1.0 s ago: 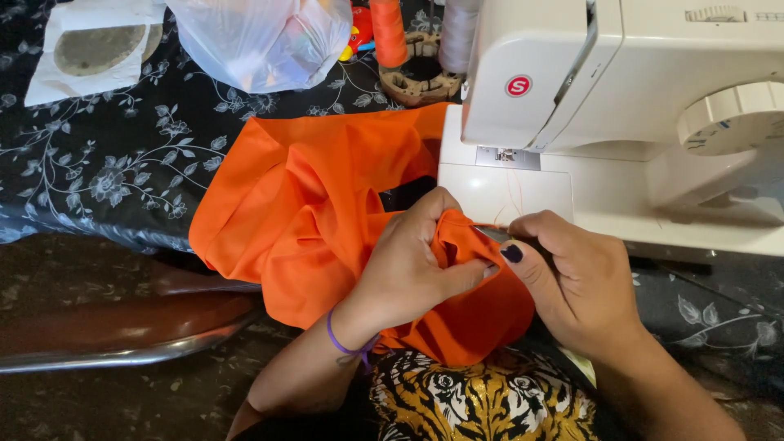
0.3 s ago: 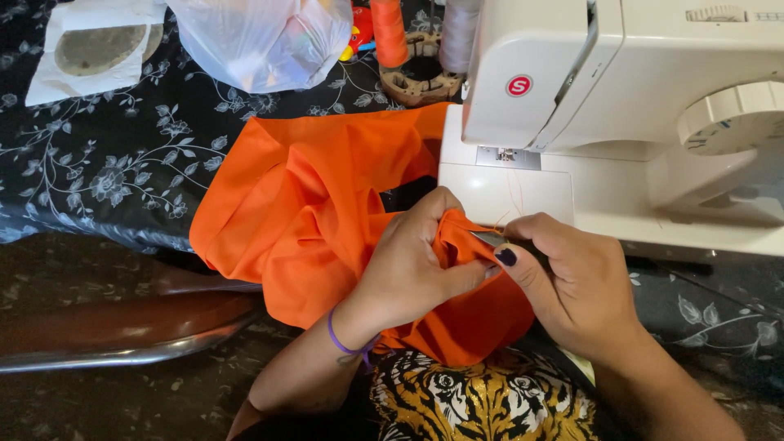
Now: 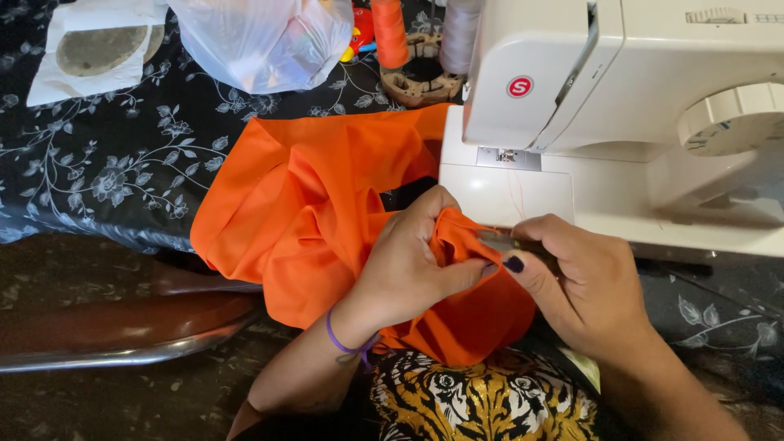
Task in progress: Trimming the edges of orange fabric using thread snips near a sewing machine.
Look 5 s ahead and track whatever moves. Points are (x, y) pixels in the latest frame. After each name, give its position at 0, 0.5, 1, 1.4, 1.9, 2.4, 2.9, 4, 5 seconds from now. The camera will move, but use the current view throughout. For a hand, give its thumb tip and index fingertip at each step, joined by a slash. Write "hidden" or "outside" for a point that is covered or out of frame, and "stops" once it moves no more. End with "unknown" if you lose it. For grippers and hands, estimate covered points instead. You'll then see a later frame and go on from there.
orange fabric: (337, 227) (344, 226) (349, 224) (353, 224) (351, 224) (348, 224) (345, 224) (341, 223) (337, 223)
yellow-handled thread snips: (512, 246) (525, 262) (534, 239) (534, 247) (540, 246) (532, 252) (534, 244) (528, 271) (533, 309)
left hand: (491, 262)/(480, 220) (484, 275)/(462, 253) (509, 267)/(470, 248) (494, 245)/(494, 237) (497, 252)/(497, 243) (497, 256)/(501, 251) (483, 234)/(492, 226) (471, 245)/(480, 255) (466, 267)/(472, 244)
right hand: (518, 257)/(514, 244) (504, 244)/(497, 242) (526, 246)/(518, 237) (514, 237)/(514, 235) (524, 236)/(525, 239) (512, 236)/(504, 237) (511, 225)/(508, 235) (496, 257)/(499, 250) (510, 292)/(516, 276)

